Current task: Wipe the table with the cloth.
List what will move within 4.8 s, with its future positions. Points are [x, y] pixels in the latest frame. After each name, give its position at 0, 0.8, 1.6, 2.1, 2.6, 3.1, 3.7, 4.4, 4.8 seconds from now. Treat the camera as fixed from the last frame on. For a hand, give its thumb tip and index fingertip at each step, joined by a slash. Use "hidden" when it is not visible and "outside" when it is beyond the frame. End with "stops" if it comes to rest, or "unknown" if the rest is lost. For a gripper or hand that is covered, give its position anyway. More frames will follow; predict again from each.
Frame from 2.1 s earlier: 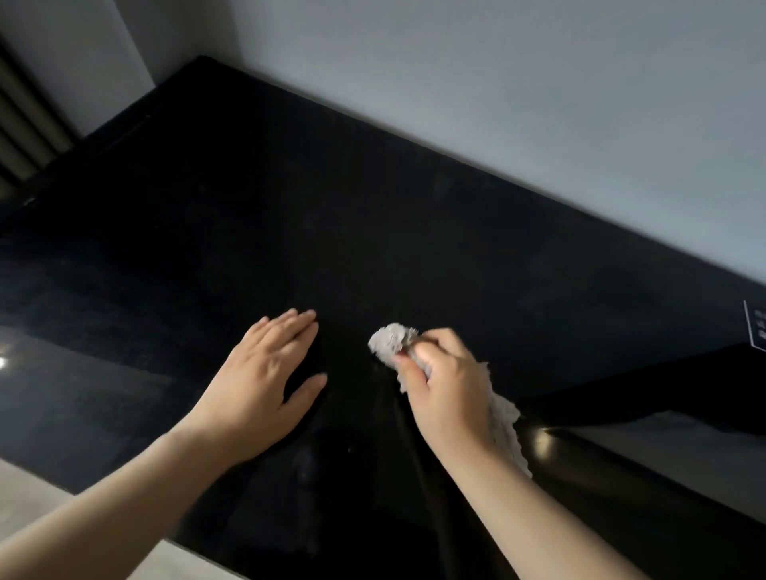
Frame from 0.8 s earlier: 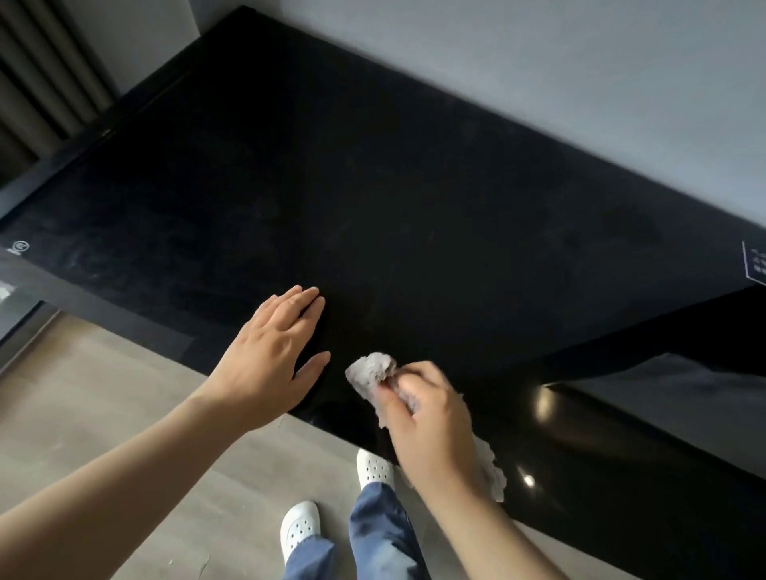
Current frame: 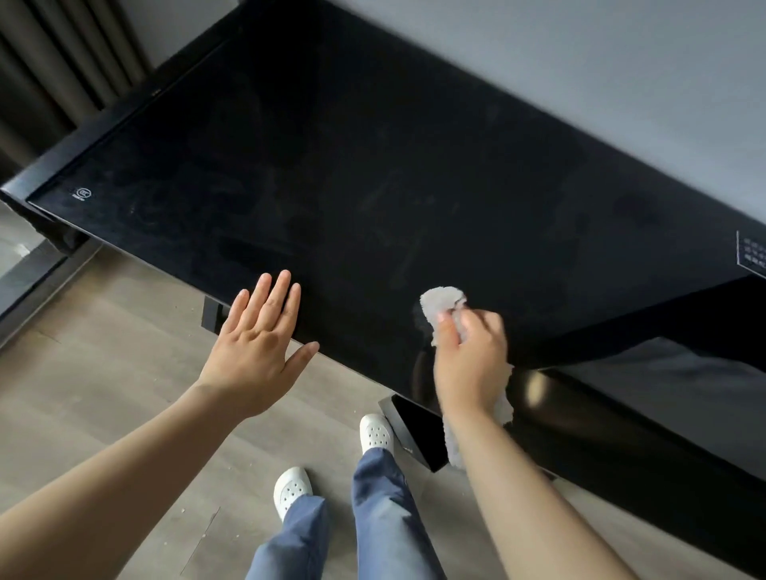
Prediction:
light gray cloth: [443, 306] [487, 229] [510, 94] [507, 106] [490, 111] [423, 173] [409, 193] [393, 224] [393, 233]
left hand: [318, 338]/[296, 283] [320, 266]/[302, 225] [385, 159]/[364, 127] [386, 161]/[363, 131] [386, 149]/[364, 114] [384, 160]/[363, 119] [385, 161]/[366, 118] [333, 217]/[324, 177] [332, 215]/[325, 174]
right hand: [446, 318]/[443, 333] [495, 212]/[506, 241] [514, 95]/[513, 110] [515, 103]/[512, 120] [497, 116]/[509, 125] [427, 182]/[440, 192] [411, 204]/[421, 214] [399, 230]/[412, 248] [397, 241]/[400, 253]

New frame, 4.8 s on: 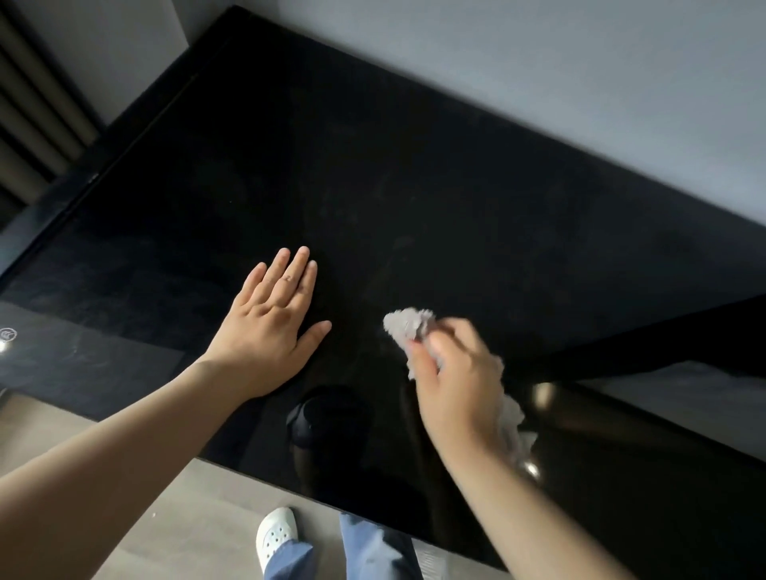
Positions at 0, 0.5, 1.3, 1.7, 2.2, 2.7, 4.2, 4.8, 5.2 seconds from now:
light gray cloth: [407, 329] [427, 317] [322, 482] [428, 391] [496, 215] [503, 161] [400, 172] [385, 211] [438, 161]
left hand: [329, 319]/[311, 257] [325, 313]/[305, 249] [252, 426]/[233, 351] [263, 427]/[236, 335] [335, 282]/[303, 221] [353, 251]/[328, 207] [340, 241]/[319, 201] [338, 241]/[320, 201] [342, 235]/[322, 193]
right hand: [415, 341]/[418, 353] [437, 327]/[441, 360] [324, 496]/[333, 508] [439, 382]/[468, 445] [503, 174]/[525, 202] [499, 97]/[506, 117] [405, 179]/[411, 195] [391, 219]/[398, 236] [443, 167]/[443, 189]

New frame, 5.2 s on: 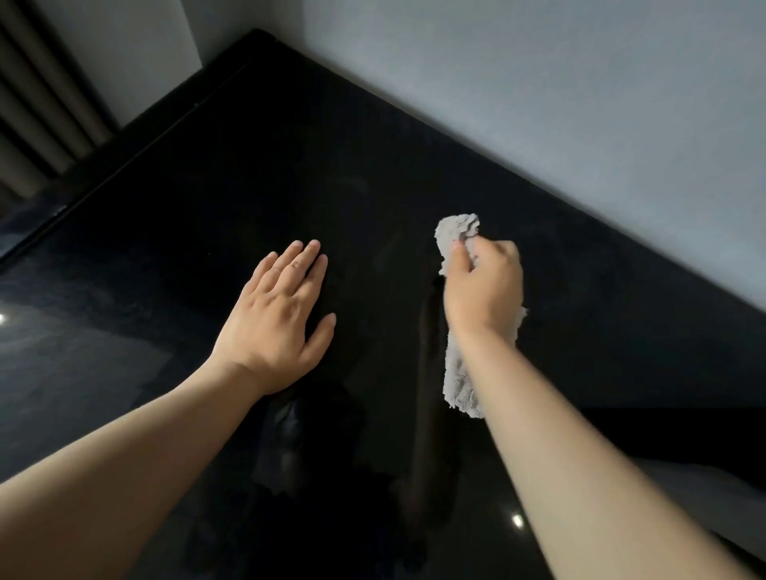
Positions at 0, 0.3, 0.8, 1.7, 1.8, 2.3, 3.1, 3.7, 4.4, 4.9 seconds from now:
light gray cloth: [455, 237] [360, 346] [368, 322] [300, 450] [385, 367] [260, 522] [368, 471] [317, 509] [231, 571] outside
left hand: [333, 312]/[320, 258] [312, 318]/[317, 286] [215, 451]/[215, 381] [202, 467]/[213, 399] [198, 460]/[209, 391] [198, 467]/[206, 397] [98, 553]/[110, 463] [109, 558]/[120, 466] [99, 577]/[102, 474] [68, 565]/[100, 492]
right hand: [460, 244]/[456, 269] [370, 354]/[377, 386] [378, 340]/[381, 358] [311, 456]/[326, 489] [399, 370]/[404, 418] [274, 527]/outside [389, 444]/[387, 517] [332, 514]/[319, 549] outside [276, 570]/outside

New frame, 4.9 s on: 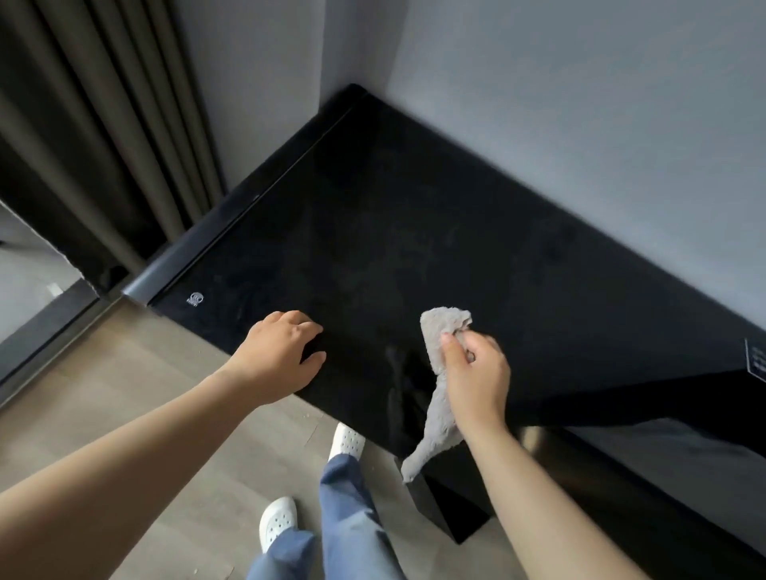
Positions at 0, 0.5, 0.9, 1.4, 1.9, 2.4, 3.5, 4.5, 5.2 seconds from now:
light gray cloth: [438, 349] [509, 220] [507, 144] [487, 186] [452, 170] [458, 174] [461, 168] [438, 221] [463, 204]
left hand: [325, 347]/[323, 324] [386, 224]/[374, 203] [405, 205]/[385, 179] [402, 203]/[383, 178] [402, 206]/[383, 182] [406, 198]/[385, 174] [405, 194]/[385, 168] [371, 236]/[363, 213] [356, 233]/[349, 206]
right hand: [448, 336]/[455, 365] [518, 177]/[518, 195] [512, 144]/[509, 157] [485, 153]/[487, 165] [459, 173]/[458, 184] [464, 181]/[462, 190] [467, 174]/[465, 179] [445, 227]/[443, 232] [471, 209]/[470, 218]

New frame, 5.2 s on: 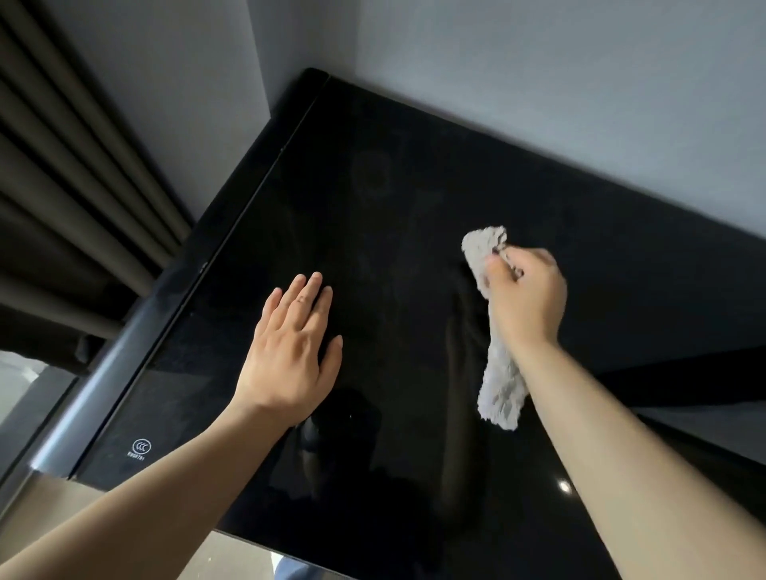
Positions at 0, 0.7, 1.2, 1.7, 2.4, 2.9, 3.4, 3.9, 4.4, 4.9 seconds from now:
light gray cloth: [482, 257] [466, 272] [464, 324] [546, 289] [476, 304] [487, 340] [374, 505] [316, 531] [308, 537] [417, 391]
left hand: [337, 334]/[322, 289] [336, 334]/[322, 288] [334, 334]/[318, 287] [328, 345]/[313, 299] [341, 334]/[325, 287] [322, 377]/[310, 328] [249, 460]/[240, 394] [244, 467]/[238, 397] [240, 481]/[238, 403] [231, 407]/[236, 369]
right hand: [495, 261]/[498, 281] [481, 275]/[482, 303] [478, 335]/[482, 367] [554, 283]/[551, 288] [480, 312]/[492, 317] [490, 343]/[491, 355] [381, 514]/[391, 545] [321, 547]/[332, 528] [302, 560]/[316, 542] [412, 400]/[415, 419]

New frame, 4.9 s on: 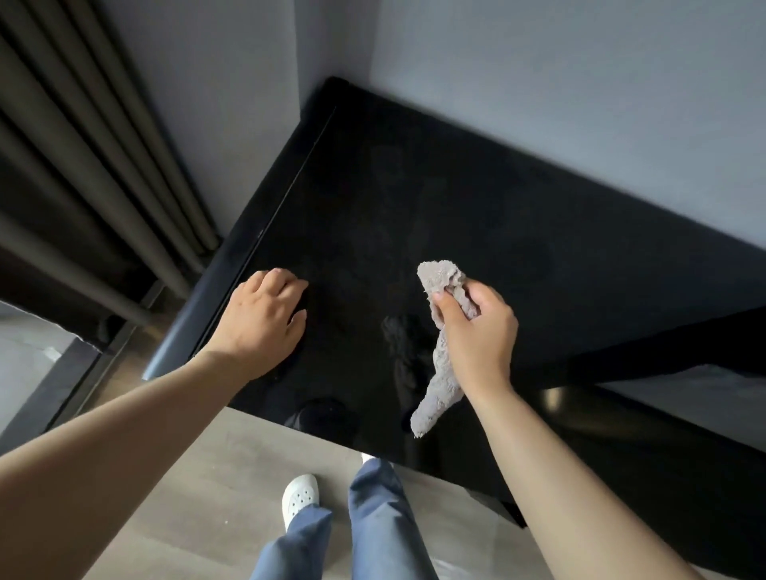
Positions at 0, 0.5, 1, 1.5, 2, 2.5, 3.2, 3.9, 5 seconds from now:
light gray cloth: [443, 287] [463, 225] [472, 162] [419, 139] [444, 108] [465, 122] [461, 140] [436, 175] [427, 210]
left hand: [301, 312]/[296, 292] [312, 222]/[307, 188] [331, 182]/[318, 154] [325, 180]/[313, 155] [331, 174]/[319, 149] [329, 170]/[316, 145] [328, 168]/[315, 141] [329, 165]/[315, 137] [279, 261]/[260, 223]
right hand: [439, 295]/[442, 306] [461, 173]/[466, 187] [472, 104]/[474, 114] [420, 142]/[423, 142] [443, 112]/[448, 118] [463, 125]/[469, 137] [461, 141]/[467, 152] [437, 179]/[442, 184] [427, 218]/[439, 233]

